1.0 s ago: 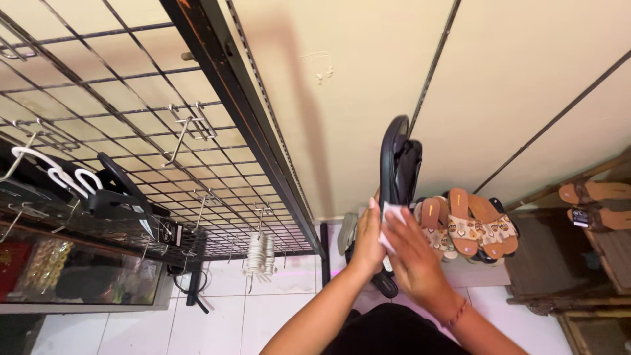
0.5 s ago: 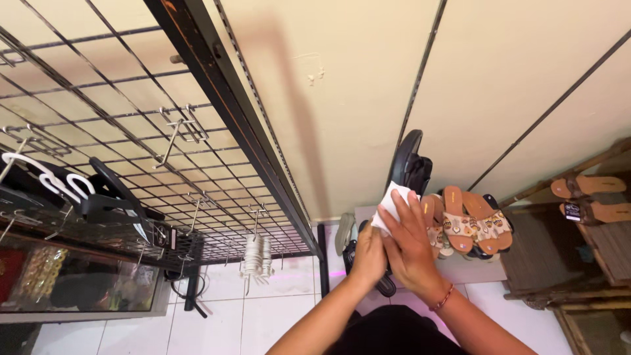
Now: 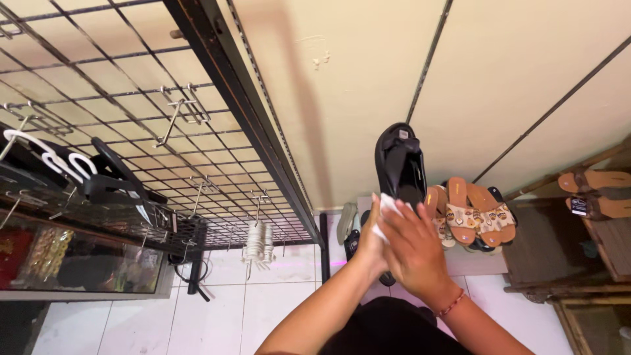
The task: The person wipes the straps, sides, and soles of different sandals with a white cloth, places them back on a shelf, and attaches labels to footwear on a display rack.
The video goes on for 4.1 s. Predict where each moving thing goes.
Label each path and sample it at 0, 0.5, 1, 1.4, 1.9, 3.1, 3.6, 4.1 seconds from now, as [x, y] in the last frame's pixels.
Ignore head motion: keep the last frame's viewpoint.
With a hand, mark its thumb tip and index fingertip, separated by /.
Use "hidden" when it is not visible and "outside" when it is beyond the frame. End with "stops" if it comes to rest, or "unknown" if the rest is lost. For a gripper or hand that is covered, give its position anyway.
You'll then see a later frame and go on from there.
black sandal: [400, 189] [407, 184] [423, 202] [421, 215] [415, 233] [398, 229] [396, 236] [408, 230]
white cloth: [385, 211] [433, 210] [460, 193] [456, 175] [422, 180] [417, 186] [459, 176] [452, 167]
left hand: [371, 196]/[401, 202] [399, 213]/[414, 203] [412, 251]/[416, 213] [408, 262]/[416, 228] [421, 262]/[419, 220] [384, 269]/[390, 238] [380, 276]/[387, 242] [394, 273]/[398, 239]
right hand: [390, 245]/[381, 222] [438, 234]/[438, 201] [455, 204]/[470, 174] [445, 197]/[463, 160] [413, 216]/[415, 187] [420, 178]/[414, 175] [459, 178]/[473, 171] [439, 169]/[431, 163]

